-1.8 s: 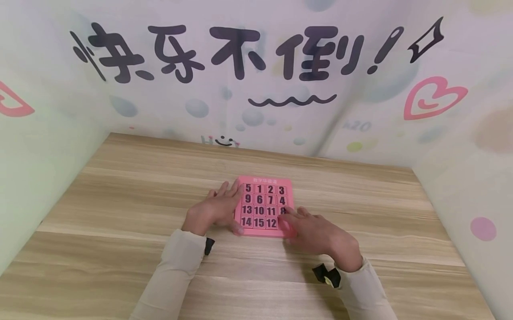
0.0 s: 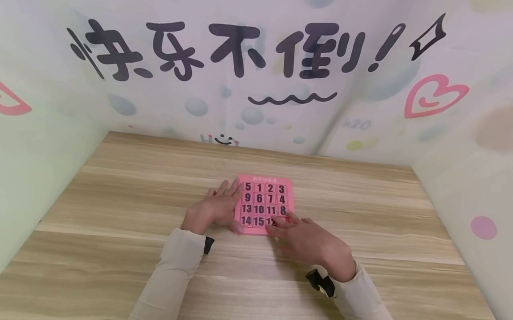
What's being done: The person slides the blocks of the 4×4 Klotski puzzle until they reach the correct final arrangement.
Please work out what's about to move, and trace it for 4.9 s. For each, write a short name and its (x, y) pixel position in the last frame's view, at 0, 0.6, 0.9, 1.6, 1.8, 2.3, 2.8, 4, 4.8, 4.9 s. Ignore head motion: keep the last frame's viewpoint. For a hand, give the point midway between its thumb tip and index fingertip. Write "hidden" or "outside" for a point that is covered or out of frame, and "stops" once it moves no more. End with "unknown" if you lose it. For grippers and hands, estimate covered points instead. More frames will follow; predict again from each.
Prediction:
pink number 12 tile: (271, 222) (272, 222) (275, 222) (280, 223) (281, 223) (283, 223) (284, 222) hidden hidden hidden
right hand: (270, 237) (271, 237) (273, 236) (277, 235) (278, 235) (280, 235) (277, 230) unknown

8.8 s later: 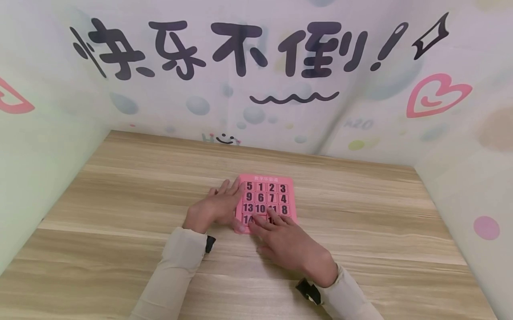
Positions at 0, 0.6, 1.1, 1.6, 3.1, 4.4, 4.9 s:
pink number 14 tile: (248, 220) (252, 220) (254, 220) hidden (260, 221) hidden hidden

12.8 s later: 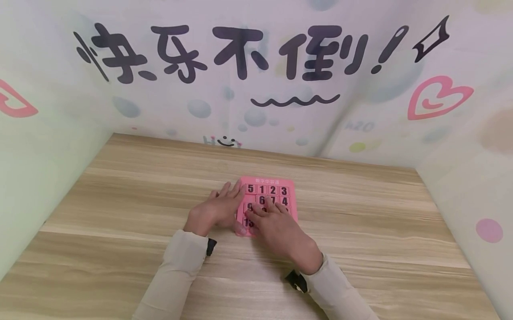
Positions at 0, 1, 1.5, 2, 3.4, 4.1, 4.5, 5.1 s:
right hand: (249, 220) (251, 221) (251, 221) (251, 218) (249, 200) (248, 202) (248, 203) (248, 206)

